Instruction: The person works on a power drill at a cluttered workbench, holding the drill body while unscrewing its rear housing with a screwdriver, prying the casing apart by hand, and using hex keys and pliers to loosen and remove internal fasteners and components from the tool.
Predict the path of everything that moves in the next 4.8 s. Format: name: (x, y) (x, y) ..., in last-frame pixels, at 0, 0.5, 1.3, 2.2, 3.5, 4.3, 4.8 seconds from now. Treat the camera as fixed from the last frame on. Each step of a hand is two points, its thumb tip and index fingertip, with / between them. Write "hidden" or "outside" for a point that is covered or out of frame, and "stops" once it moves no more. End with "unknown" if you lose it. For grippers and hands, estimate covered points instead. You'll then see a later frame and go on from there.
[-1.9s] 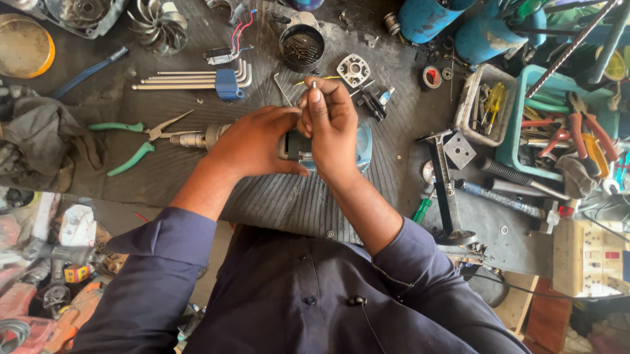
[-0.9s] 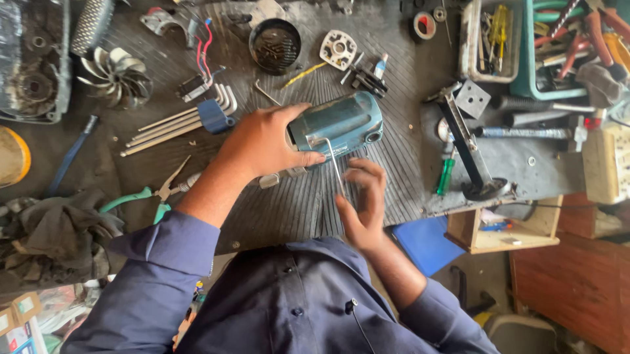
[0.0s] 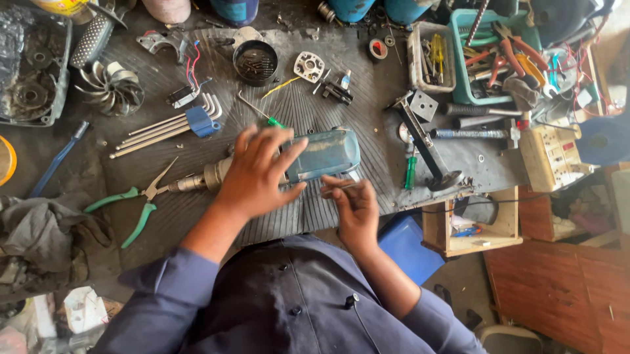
left hand: (299, 185)/(299, 145) (316, 195)/(329, 190) (312, 175)/(328, 179) (327, 175)/(336, 176) (323, 178)/(330, 174) stops
right hand: (338, 190)/(343, 187) (355, 189)/(361, 189) (345, 182)/(348, 179) (356, 187)/(356, 179) (362, 176)/(361, 190) (369, 190)/(365, 183) (372, 173)/(366, 170)

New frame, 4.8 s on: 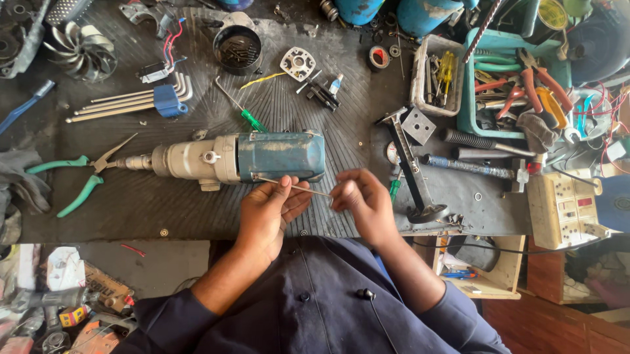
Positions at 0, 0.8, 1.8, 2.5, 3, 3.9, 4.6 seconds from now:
long silver hex key: (297, 188) (322, 180) (324, 193) (324, 185) (319, 190) (318, 190) (323, 192)
left hand: (285, 180)/(295, 184) (309, 189)/(313, 187) (310, 195)/(308, 196) (312, 184)/(310, 184) (305, 187)/(312, 182) (312, 187)/(306, 183) (308, 192)/(314, 184)
right hand: (338, 189)/(336, 184) (336, 194)/(325, 186) (341, 204)/(330, 196) (338, 184)/(334, 211) (329, 204)/(331, 192) (327, 200)/(320, 202) (325, 212)/(338, 173)

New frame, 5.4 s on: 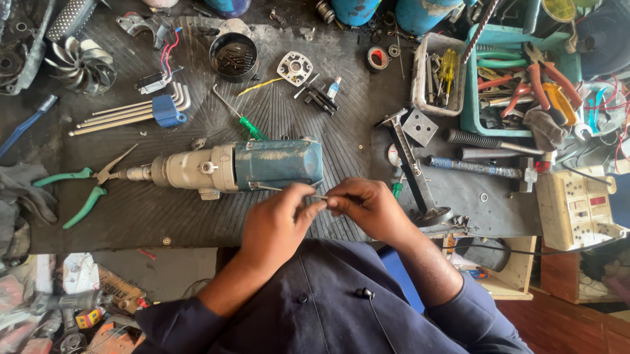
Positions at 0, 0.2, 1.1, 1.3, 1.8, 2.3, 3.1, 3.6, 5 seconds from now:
long silver hex key: (309, 196) (296, 195) (297, 194) (304, 193) (301, 193) stops
left hand: (319, 201)/(310, 190) (308, 198)/(310, 209) (296, 182)/(317, 188) (297, 180)/(322, 189) (300, 185)/(317, 193) (301, 186)/(310, 190) (301, 189)/(307, 197) (299, 195)/(305, 181) (294, 192)/(307, 185)
right hand: (331, 201)/(329, 200) (332, 205)/(329, 199) (338, 200)/(337, 191) (337, 203)/(338, 186) (327, 210)/(315, 201) (339, 191)/(334, 184) (330, 224)/(331, 200) (345, 191)/(340, 187) (333, 201)/(329, 177)

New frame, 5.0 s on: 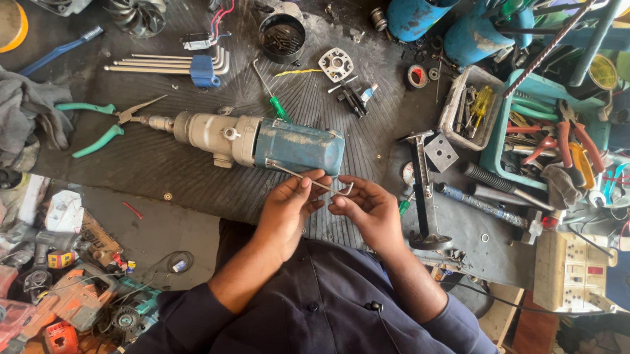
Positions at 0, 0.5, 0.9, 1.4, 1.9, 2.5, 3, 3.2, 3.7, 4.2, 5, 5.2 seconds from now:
teal and grey power drill: (253, 141) (253, 141) (253, 141) (253, 141) (253, 141) (253, 141) (253, 141) (253, 141) (251, 174) (248, 172) (242, 169) (241, 168)
long silver hex key: (309, 181) (314, 181) (341, 184) (324, 183) (339, 182) (353, 178) (372, 174) (375, 180) (310, 197) (312, 198) (313, 212) (314, 212)
long housing screw: (269, 161) (269, 162) (271, 164) (271, 165) (271, 163) (303, 160) hidden hidden hidden hidden hidden hidden
left hand: (306, 181)/(319, 178) (278, 175)/(269, 170) (275, 169)/(267, 168) (283, 176)/(276, 175) (278, 171)/(267, 171) (314, 174)/(305, 177) (283, 58)/(279, 45) (274, 108)/(272, 106) (268, 197)/(279, 179) (275, 194)/(272, 186) stops
right hand: (341, 200)/(342, 177) (350, 195)/(346, 189) (373, 197)/(370, 193) (363, 195)/(359, 192) (372, 194)/(367, 193) (391, 193)/(388, 189) (406, 192)/(401, 189) (411, 198)/(403, 193) (354, 198)/(344, 198) (355, 204)/(345, 204) (347, 231)/(340, 226) (345, 231)/(339, 227)

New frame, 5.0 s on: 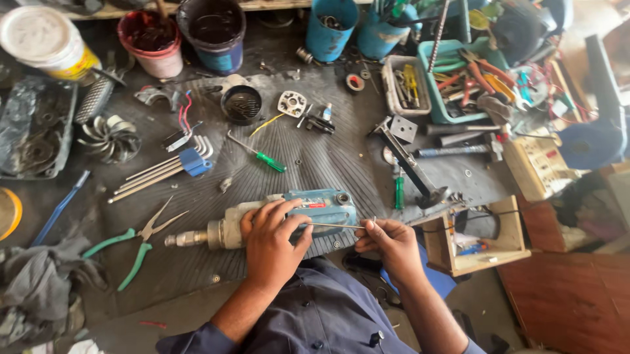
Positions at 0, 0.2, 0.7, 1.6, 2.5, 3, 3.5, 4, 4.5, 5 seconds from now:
long silver hex key: (337, 225) (337, 225) (331, 222) (343, 218) (341, 211) (346, 212) (345, 214) (350, 215) (355, 215) (360, 215)
left hand: (309, 228)/(304, 222) (309, 228)/(304, 221) (313, 232)/(308, 210) (341, 223)/(336, 211) (341, 216)/(337, 200) (347, 222)/(336, 211) (347, 225)/(343, 210) (332, 221)/(337, 205) (346, 214)/(346, 209) (346, 223)/(346, 217)
right hand: (372, 224)/(363, 224) (370, 225)/(362, 225) (359, 220)/(360, 225) (352, 223)/(362, 218) (350, 223)/(356, 209) (362, 215)/(355, 204) (367, 223)/(360, 218) (366, 221)/(363, 217) (356, 204)/(350, 215) (374, 228)/(364, 219)

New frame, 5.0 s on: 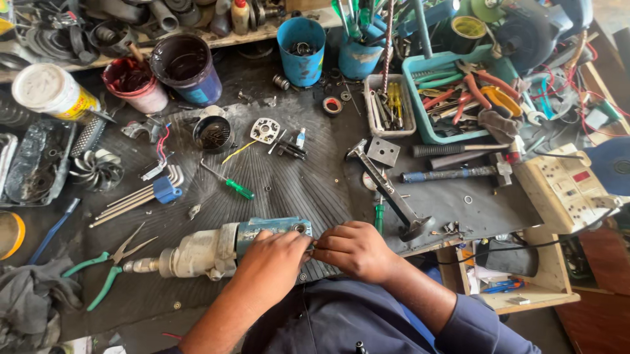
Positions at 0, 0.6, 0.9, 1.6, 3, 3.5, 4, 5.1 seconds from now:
right hand: (328, 263)/(314, 253) (325, 252)/(322, 245) (332, 258)/(318, 244) (329, 248)/(328, 244) (329, 248)/(326, 238) (336, 239)/(331, 230) (330, 257)/(326, 253) (317, 262)/(315, 251)

